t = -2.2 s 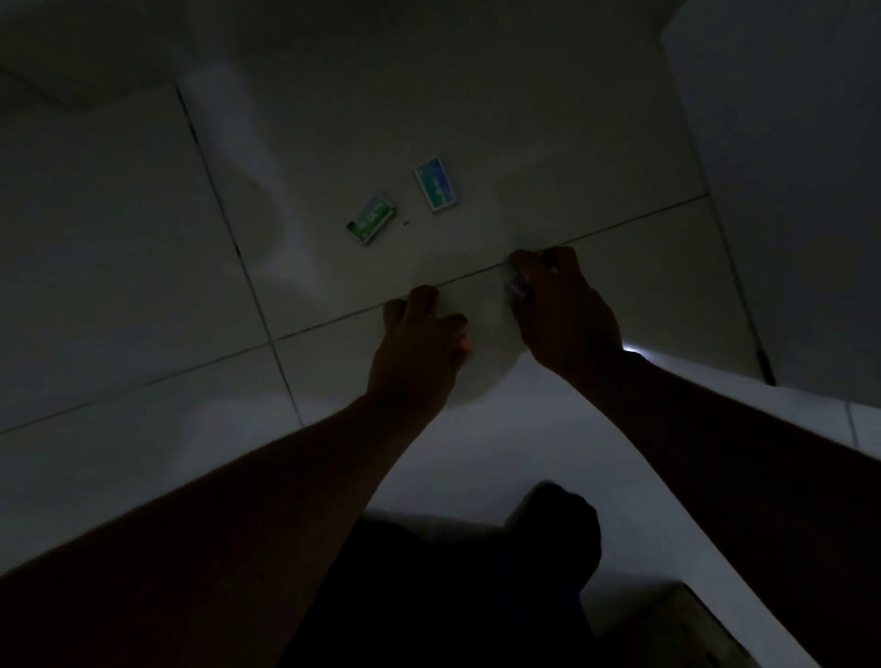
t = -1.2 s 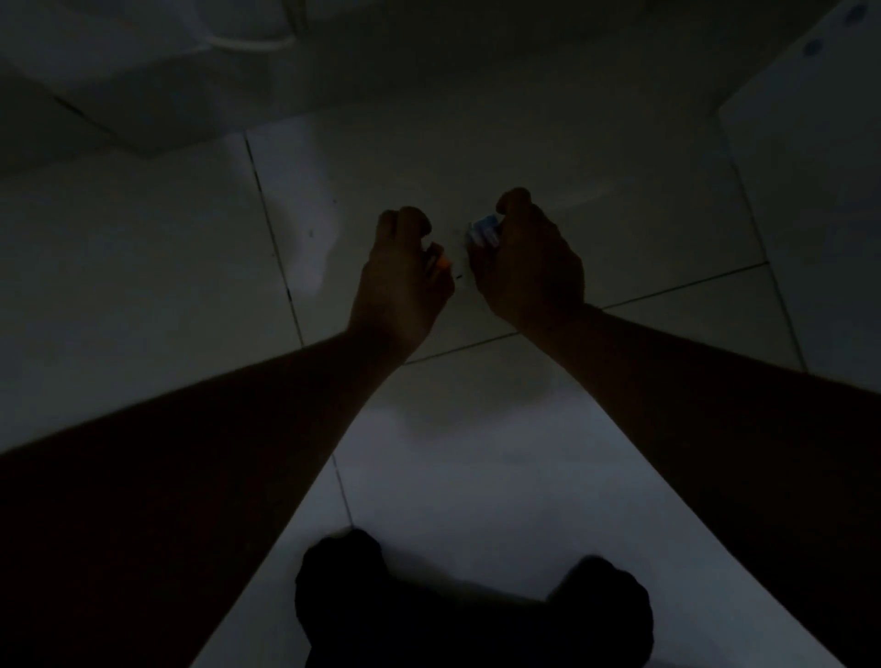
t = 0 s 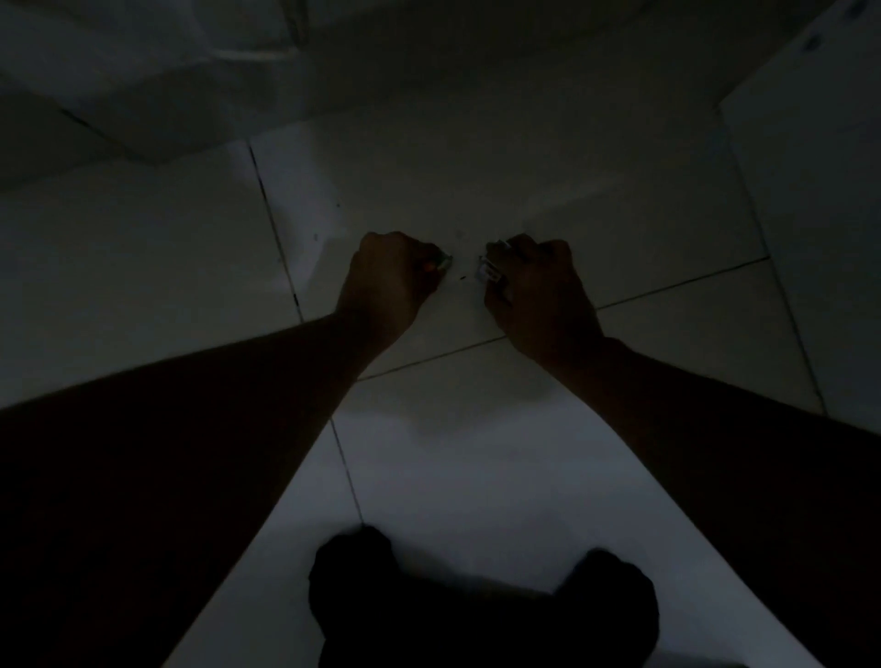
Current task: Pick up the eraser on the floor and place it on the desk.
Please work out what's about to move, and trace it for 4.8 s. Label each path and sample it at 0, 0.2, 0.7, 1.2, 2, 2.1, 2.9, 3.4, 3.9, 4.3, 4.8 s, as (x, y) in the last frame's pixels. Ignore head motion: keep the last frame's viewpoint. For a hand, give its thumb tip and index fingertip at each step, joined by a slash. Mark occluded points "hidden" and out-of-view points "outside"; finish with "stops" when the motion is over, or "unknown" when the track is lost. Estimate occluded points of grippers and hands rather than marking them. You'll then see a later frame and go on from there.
blue eraser pack: (493, 260) (509, 268) (778, 135) hidden hidden hidden hidden hidden hidden hidden hidden
small purple and white erasers: (486, 271) (501, 275) (663, 147) hidden hidden hidden hidden hidden hidden hidden hidden

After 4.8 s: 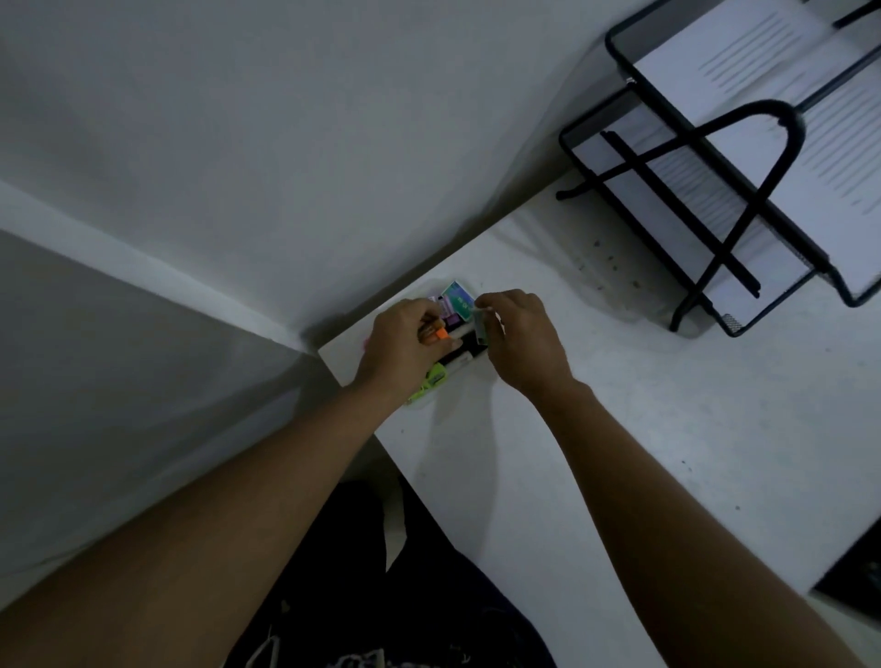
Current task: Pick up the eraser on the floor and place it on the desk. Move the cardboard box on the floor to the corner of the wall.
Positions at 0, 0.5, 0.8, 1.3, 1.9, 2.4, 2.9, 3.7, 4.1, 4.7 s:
left hand: (458, 341)/(444, 311) (462, 346)/(460, 316) (448, 345)/(447, 323) (432, 353)/(431, 325) (454, 497)/(463, 453) outside outside outside outside outside
right hand: (485, 318)/(478, 303) (476, 323)/(476, 308) (472, 328)/(471, 323) (486, 352)/(478, 340) (520, 503)/(529, 471) outside outside outside outside outside

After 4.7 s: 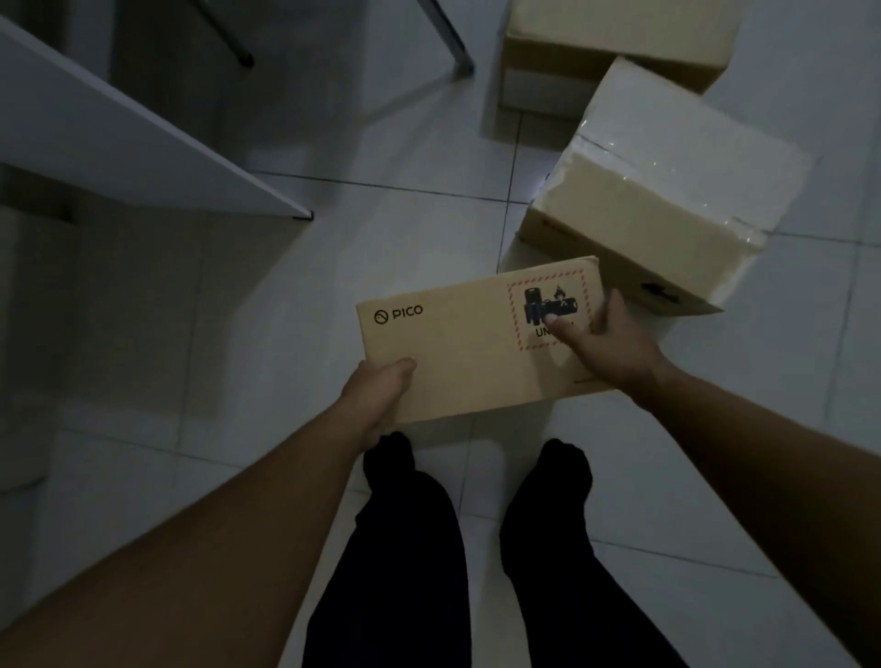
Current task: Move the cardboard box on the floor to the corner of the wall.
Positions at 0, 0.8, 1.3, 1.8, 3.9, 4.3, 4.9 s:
brown PICO cardboard box: (482, 342) (387, 643) outside hidden hidden outside outside

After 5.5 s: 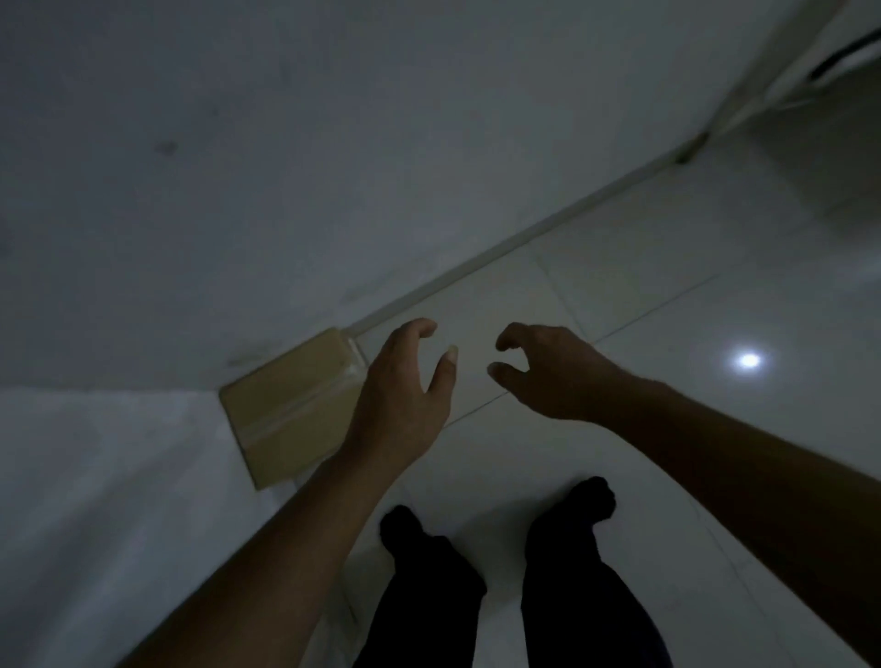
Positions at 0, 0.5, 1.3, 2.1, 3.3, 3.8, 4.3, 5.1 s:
left hand: (453, 345)/(436, 316) outside unknown
right hand: (486, 359)/(496, 335) outside unknown

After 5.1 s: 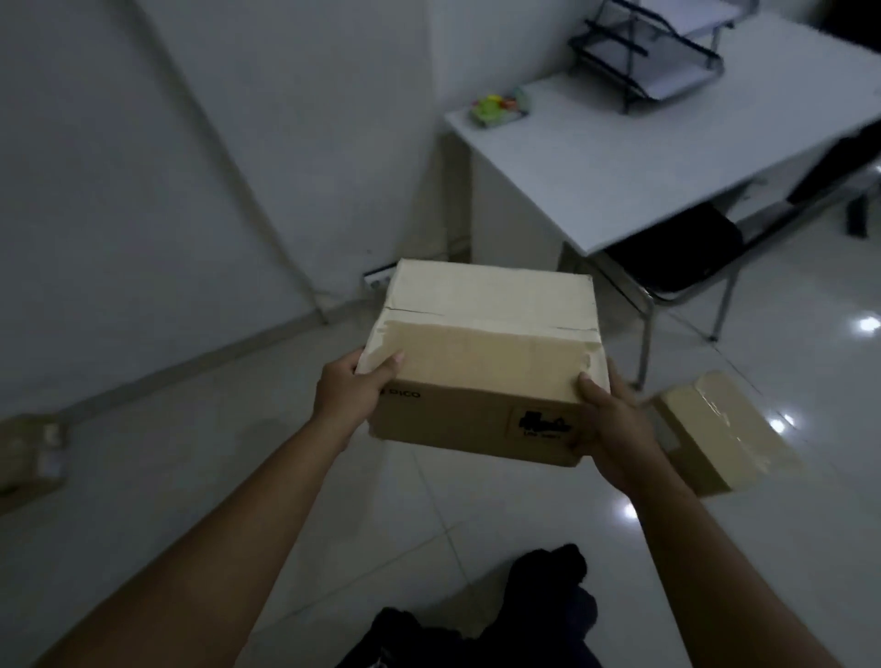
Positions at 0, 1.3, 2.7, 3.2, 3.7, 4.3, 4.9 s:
cardboard box with whitish top: (485, 358) outside outside outside outside outside outside
left hand: (403, 352)/(391, 348) outside outside outside outside outside outside
right hand: (582, 375)/(585, 343) outside outside outside outside outside outside

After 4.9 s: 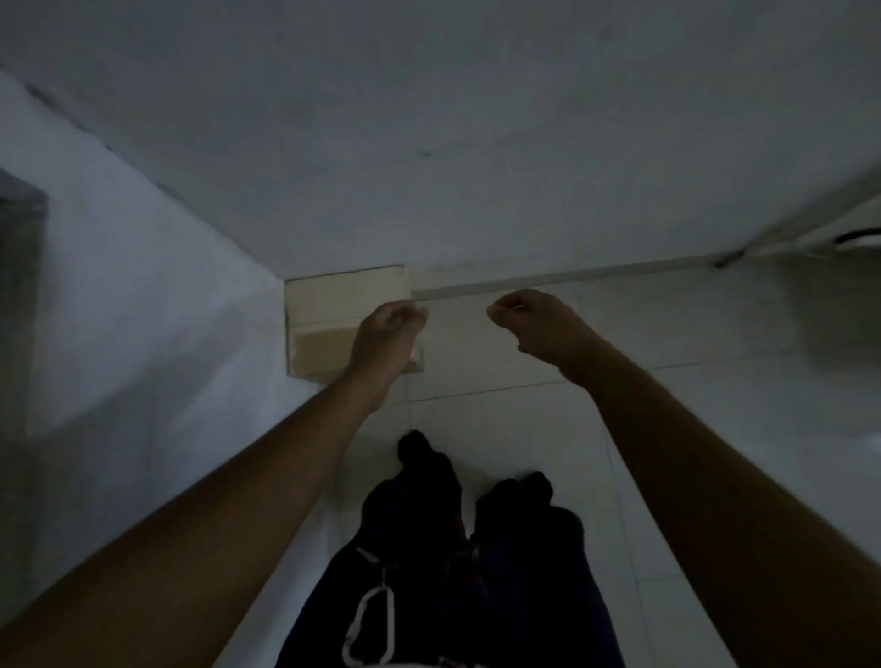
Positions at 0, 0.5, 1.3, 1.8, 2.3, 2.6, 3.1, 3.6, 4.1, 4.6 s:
left hand: (425, 306)/(421, 303) outside outside outside outside outside outside outside outside outside
right hand: (486, 304)/(492, 310) outside outside outside outside outside outside outside outside outside

